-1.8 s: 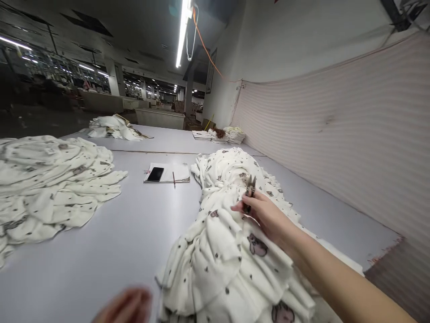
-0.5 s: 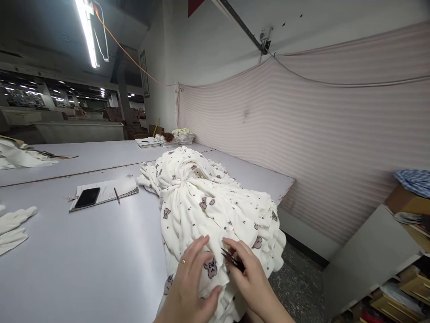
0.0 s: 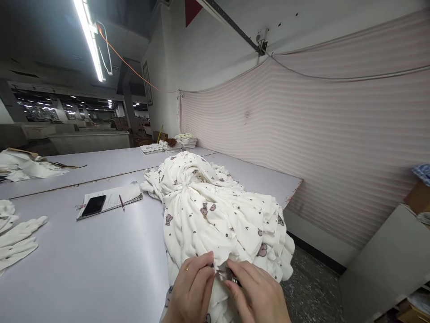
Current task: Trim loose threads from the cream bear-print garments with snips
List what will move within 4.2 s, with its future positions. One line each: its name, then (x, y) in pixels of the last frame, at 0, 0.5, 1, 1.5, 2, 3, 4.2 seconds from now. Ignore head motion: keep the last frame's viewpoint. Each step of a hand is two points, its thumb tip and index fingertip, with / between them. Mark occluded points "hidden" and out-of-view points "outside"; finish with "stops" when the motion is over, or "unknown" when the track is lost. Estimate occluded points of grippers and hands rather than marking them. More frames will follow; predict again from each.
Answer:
black thread snips: (230, 275) (236, 264) (225, 252) (229, 264) (250, 256) (221, 240) (209, 255)
left hand: (207, 273)/(217, 273) (208, 262)/(211, 268) (215, 258)/(214, 258) (217, 255)/(215, 259) (160, 213)/(160, 214) (174, 214)/(170, 228) (170, 201)/(166, 210)
right hand: (231, 280)/(224, 263) (230, 269)/(224, 256) (218, 250)/(215, 252) (221, 262)/(215, 259) (239, 251)/(239, 258) (221, 240)/(219, 225) (209, 256)/(211, 241)

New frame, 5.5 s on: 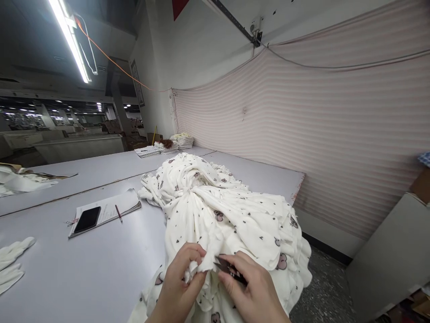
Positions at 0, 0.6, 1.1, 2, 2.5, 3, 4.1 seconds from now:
black thread snips: (230, 270) (230, 257) (231, 257) (242, 243) (240, 258) (267, 243) (276, 241)
bundle of cream bear-print garments: (222, 233) (223, 227) (224, 227) (227, 226) (230, 225) (222, 229) (237, 217)
left hand: (200, 268)/(200, 272) (211, 251)/(213, 248) (217, 251)/(221, 246) (221, 248)/(222, 254) (229, 249)/(232, 254) unknown
right hand: (221, 275)/(215, 261) (224, 261)/(218, 246) (226, 253)/(218, 247) (232, 239)/(228, 248) (231, 256)/(224, 252) (263, 239)/(257, 245) (269, 237)/(269, 243)

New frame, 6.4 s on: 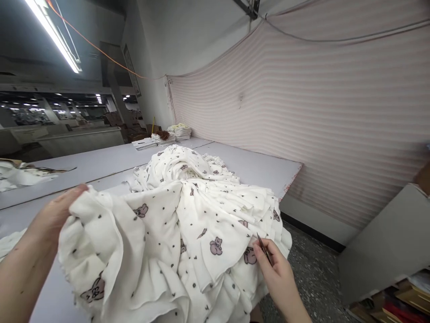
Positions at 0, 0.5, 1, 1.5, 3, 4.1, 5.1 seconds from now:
black thread snips: (264, 249) (243, 256) (229, 260) (241, 256) (219, 249) (274, 267) (254, 265)
bundle of cream bear-print garments: (185, 231) (210, 229) (206, 221) (202, 221) (203, 217) (187, 233) (208, 228)
left hand: (93, 188)/(101, 197) (228, 249)/(226, 243) (171, 235)/(178, 242) (188, 259)/(201, 248) (205, 242)/(210, 246) (79, 204)/(83, 210) (212, 267)/(215, 275)
right hand: (254, 244)/(252, 244) (231, 248)/(224, 242) (227, 267)/(221, 248) (237, 255)/(231, 249) (208, 248)/(202, 245) (262, 259)/(262, 258) (250, 269)/(244, 256)

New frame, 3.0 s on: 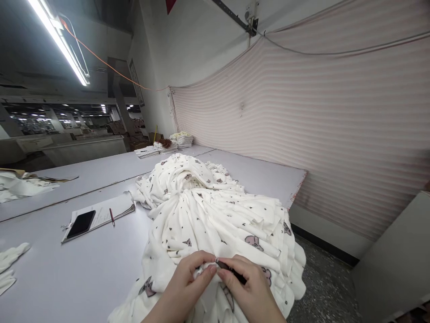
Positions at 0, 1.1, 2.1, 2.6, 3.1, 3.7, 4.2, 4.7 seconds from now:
black thread snips: (231, 271) (292, 292) (269, 289) (271, 304) (275, 288) (272, 288) (280, 287) (290, 269)
bundle of cream bear-print garments: (212, 233) (195, 251) (217, 245) (216, 246) (217, 242) (214, 237) stops
left hand: (216, 263)/(221, 267) (82, 219)/(85, 225) (224, 291)/(228, 301) (230, 301)/(238, 316) (241, 274)/(239, 272) (253, 273)/(249, 271) (244, 283)/(249, 286) unknown
right hand: (219, 269)/(212, 265) (278, 282)/(277, 280) (265, 294)/(258, 278) (264, 301)/(251, 299) (260, 279)/(256, 267) (260, 282)/(252, 268) (268, 283)/(259, 272) (279, 262)/(278, 256)

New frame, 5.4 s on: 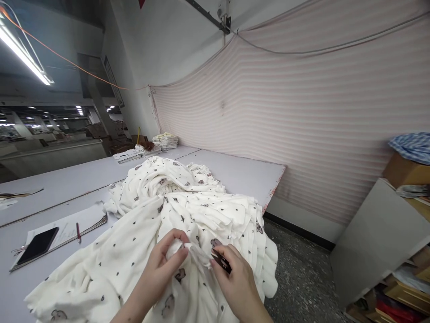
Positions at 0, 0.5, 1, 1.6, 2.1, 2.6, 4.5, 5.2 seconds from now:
black thread snips: (221, 261) (217, 275) (207, 290) (214, 286) (220, 283) (204, 273) (254, 280) (240, 294)
bundle of cream bear-print garments: (175, 238) (167, 242) (161, 243) (159, 244) (159, 246) (158, 242) (170, 239) (155, 270)
left hand: (189, 244)/(185, 246) (176, 287)/(160, 296) (190, 277)/(199, 280) (190, 276)/(202, 272) (192, 277)/(204, 275) (190, 261)/(194, 267) (156, 224)/(163, 231) outside/(191, 308)
right hand: (218, 264)/(213, 251) (206, 266)/(203, 269) (206, 284)/(194, 275) (205, 285)/(199, 275) (207, 284)/(202, 276) (197, 268)/(194, 263) (242, 275)/(240, 267) (226, 286)/(228, 304)

